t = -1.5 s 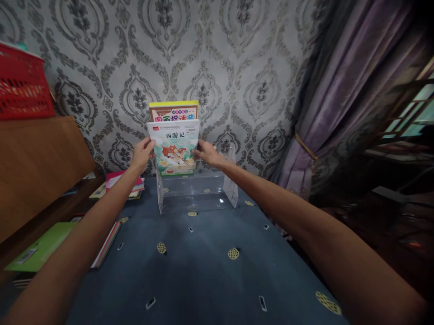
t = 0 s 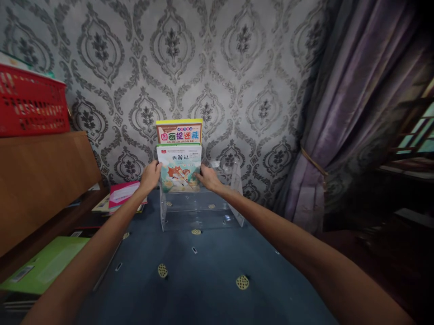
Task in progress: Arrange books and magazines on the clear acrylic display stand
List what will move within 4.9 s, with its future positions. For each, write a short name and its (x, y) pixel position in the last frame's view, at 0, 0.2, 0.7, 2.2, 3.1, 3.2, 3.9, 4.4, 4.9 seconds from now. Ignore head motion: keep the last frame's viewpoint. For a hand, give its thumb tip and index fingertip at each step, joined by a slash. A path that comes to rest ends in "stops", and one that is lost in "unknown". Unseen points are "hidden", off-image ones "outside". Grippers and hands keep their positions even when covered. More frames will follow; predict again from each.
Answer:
green book with guitar-playing boy on cover: (46, 263) (46, 263) (46, 263) (46, 263) (49, 263) (51, 264) (156, 288) (168, 301) (166, 271)
left hand: (160, 163)/(162, 168) (160, 164)/(162, 168) (160, 163)/(161, 170) (163, 175)/(163, 168) (84, 261)/(71, 252) (83, 264)/(72, 257) (172, 322)/(181, 285) outside (135, 261)/(142, 261)
right hand: (196, 174)/(197, 171) (195, 175)/(197, 171) (195, 175)/(196, 172) (196, 178)/(196, 174) (193, 253)/(185, 247) (189, 263)/(181, 260) (186, 272)/(175, 268) (186, 277)/(179, 269) (196, 261)/(193, 257)

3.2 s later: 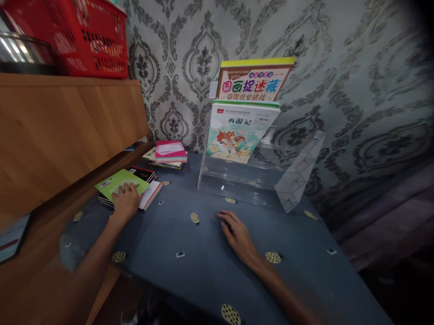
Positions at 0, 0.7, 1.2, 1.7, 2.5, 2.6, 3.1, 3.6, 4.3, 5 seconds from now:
green book with guitar-playing boy on cover: (122, 184) (193, 227) (204, 240) (209, 219) (206, 222) (206, 224) (204, 226) stops
left hand: (139, 192)/(132, 185) (200, 253)/(211, 234) (181, 260)/(199, 259) (181, 202)/(184, 205) (182, 201)/(180, 206) (182, 203)/(179, 207) (179, 212)/(182, 205) (181, 214)/(183, 206) (181, 214)/(183, 205) (197, 219)/(198, 210)
right hand: (222, 221)/(214, 216) (221, 227)/(210, 220) (218, 231)/(212, 222) (235, 223)/(229, 218) (231, 222)/(231, 226) (228, 224)/(230, 229) (224, 223)/(227, 226) (188, 224)/(185, 217) (215, 223)/(215, 213) (218, 222)/(216, 212)

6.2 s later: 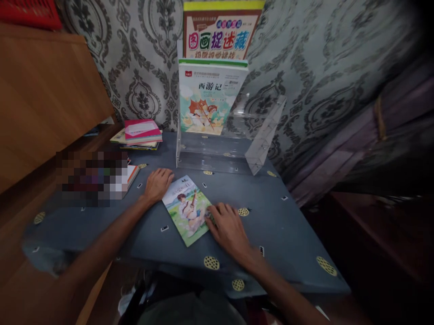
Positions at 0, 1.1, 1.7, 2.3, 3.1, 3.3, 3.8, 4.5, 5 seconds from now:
green book with guitar-playing boy on cover: (189, 209) (189, 212) (188, 206) (188, 211) (194, 208) (194, 205) (193, 193) (195, 185) (195, 185)
left hand: (172, 175)/(172, 175) (165, 198)/(166, 190) (209, 233)/(212, 213) (180, 212)/(174, 193) (180, 194)/(179, 191) (177, 190)/(176, 188) (173, 173)/(172, 175) (173, 178)/(181, 183) (176, 183)/(180, 183)
right hand: (207, 217)/(208, 215) (192, 188)/(185, 181) (195, 186)/(186, 180) (193, 188)/(187, 182) (197, 177)/(202, 167) (198, 181)/(199, 175) (205, 215)/(198, 203) (205, 202)/(198, 193) (210, 200)/(205, 191)

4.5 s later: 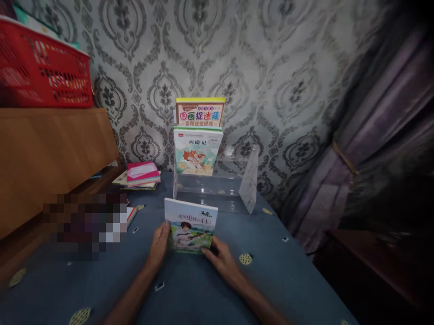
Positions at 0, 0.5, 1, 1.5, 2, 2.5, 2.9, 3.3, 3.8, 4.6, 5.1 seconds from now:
green book with guitar-playing boy on cover: (190, 227) (190, 228) (188, 223) (192, 169) (198, 140) (197, 147) (197, 147) (197, 149) (195, 154) stops
left hand: (169, 221)/(177, 225) (171, 226)/(176, 225) (173, 226)/(170, 231) (177, 174)/(172, 179) (183, 139)/(182, 140) (182, 144)/(181, 145) (181, 145)/(181, 146) (180, 147)/(180, 150) (179, 155)/(177, 157) (178, 154)/(176, 153) (179, 155)/(177, 152)
right hand: (200, 247)/(194, 236) (206, 244)/(201, 234) (207, 235)/(201, 229) (209, 182)/(206, 177) (216, 146)/(214, 143) (213, 152)/(212, 150) (212, 153)/(211, 147) (212, 155)/(211, 151) (211, 157)/(209, 151) (210, 155)/(212, 153) (210, 156)/(211, 155)

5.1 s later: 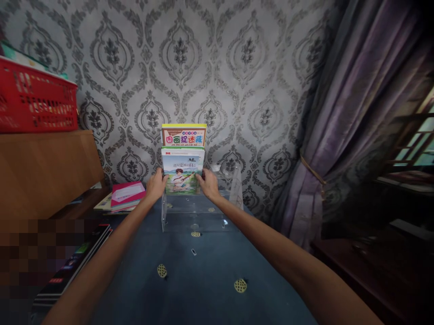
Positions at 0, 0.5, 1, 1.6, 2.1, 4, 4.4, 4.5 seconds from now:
right hand: (197, 175)/(198, 174) (198, 176)/(198, 174) (197, 175)/(198, 174) (197, 176)/(198, 176) (196, 176)/(199, 176) (172, 262)/(166, 262) stops

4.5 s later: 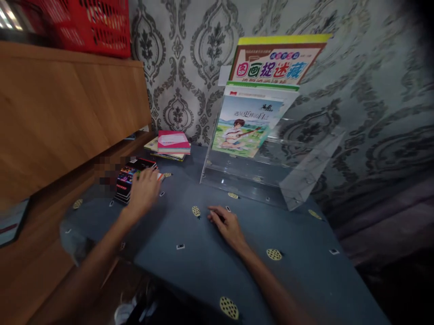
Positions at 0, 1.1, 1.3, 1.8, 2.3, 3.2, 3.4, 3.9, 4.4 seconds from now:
black book with colorful picture panels: (132, 177) (140, 196) (159, 208) (197, 222) (203, 226) (200, 229) (200, 229) (201, 235) (198, 247)
left hand: (161, 181)/(161, 173) (147, 204)/(151, 196) (163, 220)/(168, 209) (187, 242)/(198, 230) (193, 247)/(204, 238) (190, 219)/(190, 204) (189, 219)/(189, 203) (188, 223)/(193, 213) (193, 252)/(198, 234)
right hand: (211, 211)/(205, 210) (211, 212)/(204, 210) (211, 212)/(204, 210) (216, 211)/(209, 209) (201, 221)/(199, 207) (208, 219)/(212, 205) (211, 221)/(215, 207) (214, 239)/(214, 222) (216, 262)/(211, 241)

